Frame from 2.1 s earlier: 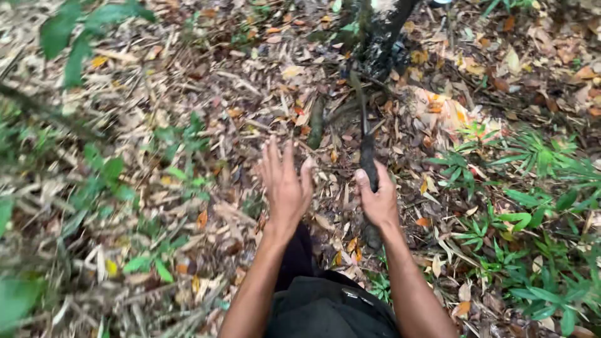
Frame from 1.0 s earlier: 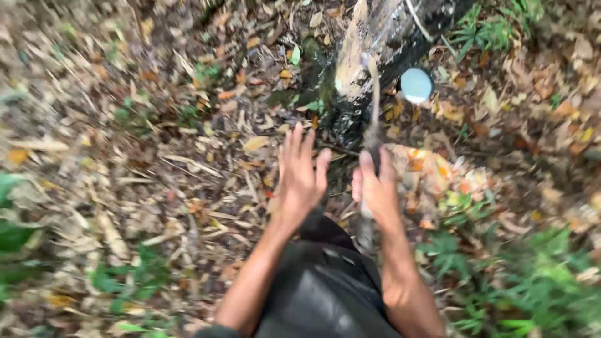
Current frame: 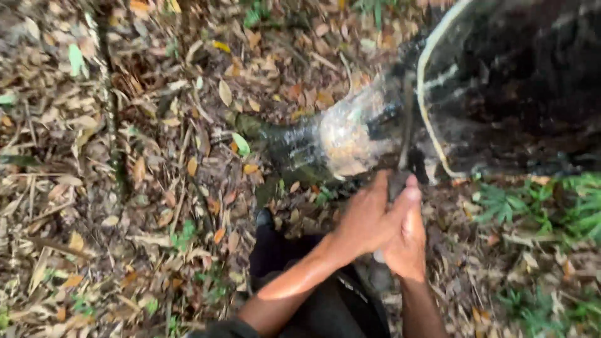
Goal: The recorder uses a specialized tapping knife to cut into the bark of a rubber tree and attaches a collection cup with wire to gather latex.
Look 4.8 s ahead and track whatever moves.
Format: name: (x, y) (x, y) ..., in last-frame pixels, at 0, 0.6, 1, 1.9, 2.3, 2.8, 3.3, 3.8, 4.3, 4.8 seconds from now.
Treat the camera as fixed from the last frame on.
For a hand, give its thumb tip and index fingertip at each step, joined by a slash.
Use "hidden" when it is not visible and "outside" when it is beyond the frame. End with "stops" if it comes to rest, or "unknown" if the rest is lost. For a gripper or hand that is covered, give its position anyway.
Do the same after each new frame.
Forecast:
curved tapping knife with dark handle: (400, 178) (398, 162) (360, 103) (428, 33) (444, 2) (431, 35) outside outside (467, 12) (469, 1)
strip of dried white latex: (421, 94) (421, 94) (421, 94) (421, 94) (421, 94) (421, 94) (462, 138) (499, 126) (497, 114) (501, 95)
left hand: (415, 192)/(397, 180) (417, 195)/(391, 151) (353, 111)/(358, 104) (425, 39)/(427, 62) outside/(444, 40) (438, 49)/(415, 90) outside outside outside outside
right hand: (382, 212)/(409, 180) (376, 207)/(411, 181) (316, 132)/(362, 127) (375, 73)/(404, 43) (402, 28)/(453, 7) (365, 63)/(433, 23) outside (414, 16)/(486, 5) (426, 34)/(496, 20) (425, 27)/(495, 6)

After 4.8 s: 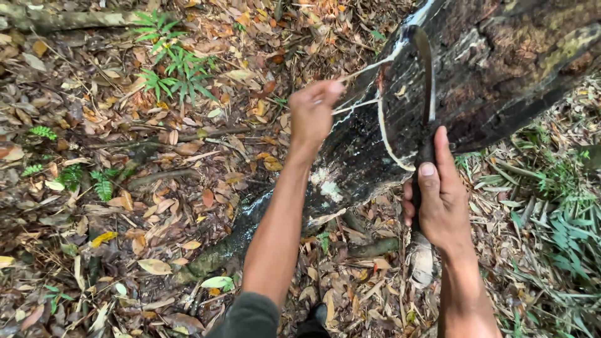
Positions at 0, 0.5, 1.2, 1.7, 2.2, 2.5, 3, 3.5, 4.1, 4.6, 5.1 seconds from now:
curved tapping knife with dark handle: (428, 136) (426, 133) (415, 137) (413, 137) (393, 133) (374, 138) (420, 226) (438, 237) (490, 223) (507, 213) (464, 174)
strip of dried white latex: (378, 101) (377, 103) (378, 117) (360, 92) (336, 132) (359, 214) (384, 208) (398, 194) (432, 234) (465, 222) (447, 193)
left hand: (341, 89)/(346, 91) (364, 40)/(375, 41) (380, 67)/(380, 79) (336, 64)/(333, 74) (284, 135)/(281, 139) (353, 207)/(345, 217) (384, 166)/(390, 172) (368, 234)/(379, 239) (429, 224)/(426, 227) (445, 223)/(452, 221) (484, 218)/(483, 217)
right hand: (425, 167)/(442, 129) (424, 161)/(441, 124) (414, 162)/(423, 127) (412, 165)/(415, 134) (382, 158)/(415, 119) (362, 165)/(377, 161) (385, 230)/(395, 237) (416, 236)/(423, 232) (457, 234)/(458, 227) (480, 226)/(489, 222) (461, 188)/(461, 184)

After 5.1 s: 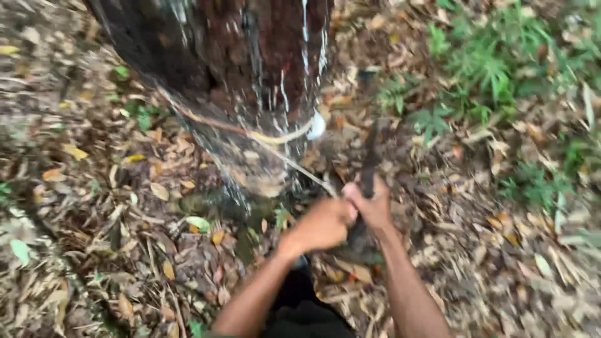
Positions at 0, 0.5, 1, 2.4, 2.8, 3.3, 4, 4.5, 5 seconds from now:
curved tapping knife with dark handle: (368, 169) (384, 144) (394, 123) (389, 123) (353, 127) (345, 121) (331, 177) (351, 196) (337, 128)
strip of dried white latex: (319, 180) (355, 173) (375, 162) (352, 147) (298, 141) (301, 141) (353, 163) (322, 169) (340, 149)
left hand: (343, 223)/(346, 223) (329, 174)/(337, 173) (402, 182)/(402, 174) (275, 149)/(276, 153) (247, 182)/(258, 180) (263, 157)/(270, 161) (375, 161)/(377, 167) (362, 191)/(365, 193) (289, 165)/(284, 159)
right hand: (355, 185)/(363, 181) (366, 169)/(372, 158) (391, 148)/(392, 141) (394, 154)/(398, 146) (357, 143)/(356, 134) (355, 132)/(349, 123) (340, 160)/(331, 160) (368, 188)/(360, 187) (363, 140)/(359, 135)

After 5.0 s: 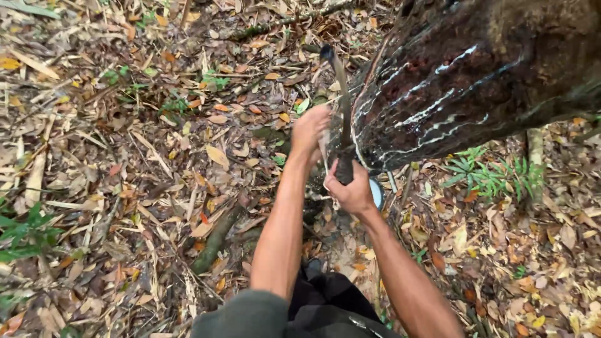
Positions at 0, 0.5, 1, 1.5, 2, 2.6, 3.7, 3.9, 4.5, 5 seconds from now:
curved tapping knife with dark handle: (346, 152) (324, 123) (364, 220) (347, 187) (443, 235) (439, 218) (434, 216) (418, 210) (445, 210) (437, 191)
strip of dried white latex: (325, 160) (305, 179) (356, 158) (334, 222) (419, 231) (412, 207) (410, 204) (389, 196) (416, 225) (406, 207)
left hand: (324, 108)/(330, 107) (271, 185)/(278, 190) (346, 159)/(361, 165) (312, 244)/(319, 245) (376, 190)/(382, 188) (398, 211)/(397, 206) (379, 170)/(381, 170) (379, 207)/(379, 199) (389, 204)/(379, 201) (395, 190)/(391, 193)
right hand: (327, 178)/(333, 176) (321, 141)/(332, 137) (355, 244)/(362, 242) (355, 200)/(357, 190) (432, 243)/(438, 244) (429, 222)/(434, 223) (429, 224)/(434, 223) (415, 219)/(424, 218) (432, 209)/(435, 209) (415, 201)/(422, 201)

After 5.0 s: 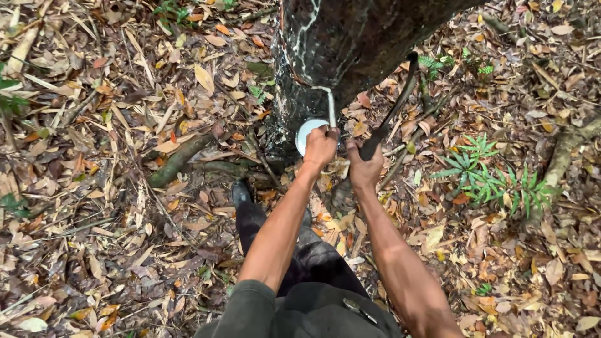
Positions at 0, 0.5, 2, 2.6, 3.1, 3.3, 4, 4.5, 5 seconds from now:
curved tapping knife with dark handle: (377, 137) (369, 125) (371, 114) (381, 155) (366, 134) (365, 165) (367, 192) (358, 183) (403, 179)
strip of dried white latex: (340, 150) (337, 144) (337, 142) (343, 166) (337, 172) (334, 189) (326, 192) (337, 183) hidden
left hand: (335, 128)/(333, 133) (331, 159)/(328, 167) (342, 174)/(336, 173) (335, 119)/(327, 127) (329, 197)/(326, 201) (328, 185)/(322, 195) (340, 198)/(342, 204) (349, 206)/(351, 202) (303, 153)/(286, 142)
right hand: (349, 143)/(358, 146) (339, 132)/(350, 137) (340, 118)/(349, 127) (346, 170)/(358, 167) (334, 146)/(343, 147) (339, 175)/(345, 175) (345, 205)/(351, 202) (350, 183)/(345, 183) (388, 192)/(393, 185)

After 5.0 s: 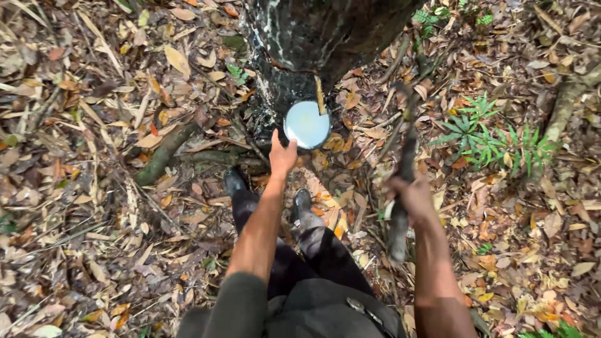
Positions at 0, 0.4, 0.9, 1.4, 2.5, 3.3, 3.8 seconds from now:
curved tapping knife with dark handle: (407, 164) (362, 173) (359, 167) (354, 162) (360, 160) (305, 173) (259, 170)
round latex collection cup: (307, 125) (305, 113) (308, 103) (312, 100) (345, 101) (286, 124) (124, 206)
left hand: (294, 139)/(274, 128) (288, 131)/(283, 116) (288, 133)/(285, 120) (289, 136)/(286, 122) (289, 126)/(283, 116) (241, 136)/(238, 119) (197, 143)/(190, 122)
right hand: (391, 180)/(396, 171) (353, 201)/(355, 192) (350, 194)/(352, 187) (345, 185)/(346, 171) (350, 183)/(352, 173) (314, 203)/(307, 180) (269, 200)/(258, 184)

